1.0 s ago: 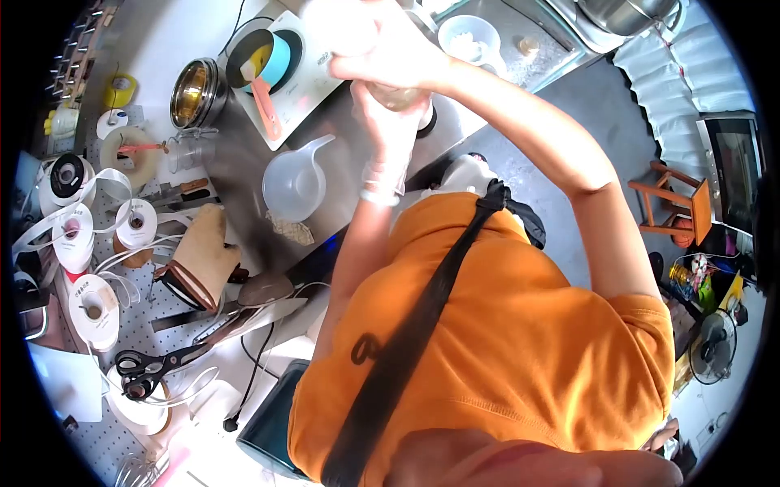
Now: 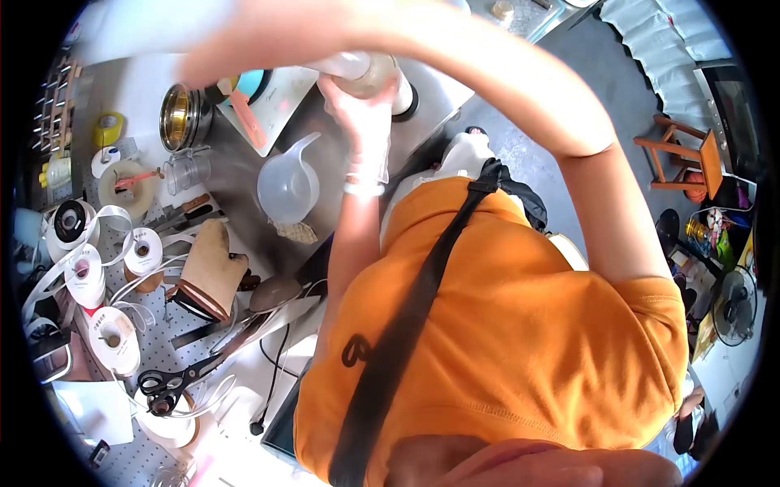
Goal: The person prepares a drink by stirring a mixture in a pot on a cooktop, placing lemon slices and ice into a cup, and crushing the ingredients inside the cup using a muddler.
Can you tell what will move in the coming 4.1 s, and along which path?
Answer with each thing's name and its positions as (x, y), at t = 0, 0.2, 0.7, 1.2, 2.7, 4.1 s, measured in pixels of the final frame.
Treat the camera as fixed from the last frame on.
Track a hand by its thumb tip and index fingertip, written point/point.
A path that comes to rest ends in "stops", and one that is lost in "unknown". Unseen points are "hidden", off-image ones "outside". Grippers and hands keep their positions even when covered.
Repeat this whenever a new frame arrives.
long white plastic muddler: (201, 24) (310, 24) (297, 21) (302, 25) (277, 35) hidden
right hand: (218, 72)/(206, 48) (283, 69)/(271, 46) (282, 55)/(271, 40) (284, 57)/(260, 33) (260, 79)/(266, 55) unknown

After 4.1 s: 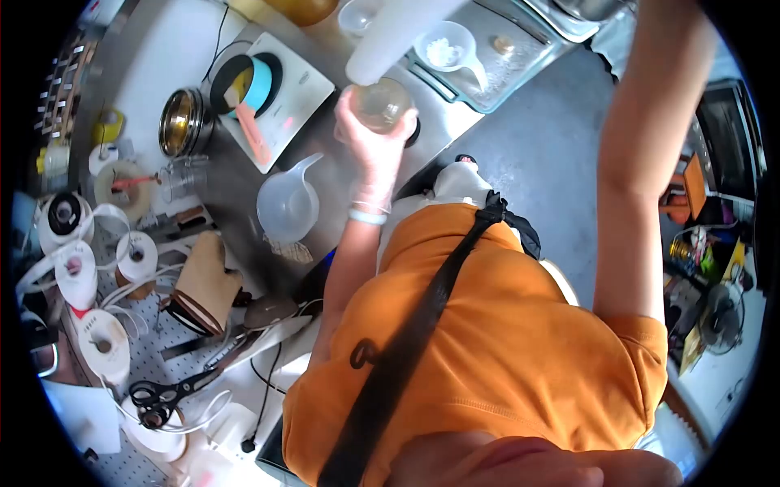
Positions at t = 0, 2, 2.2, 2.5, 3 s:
long white plastic muddler: hidden outside outside (536, 9) (494, 31)

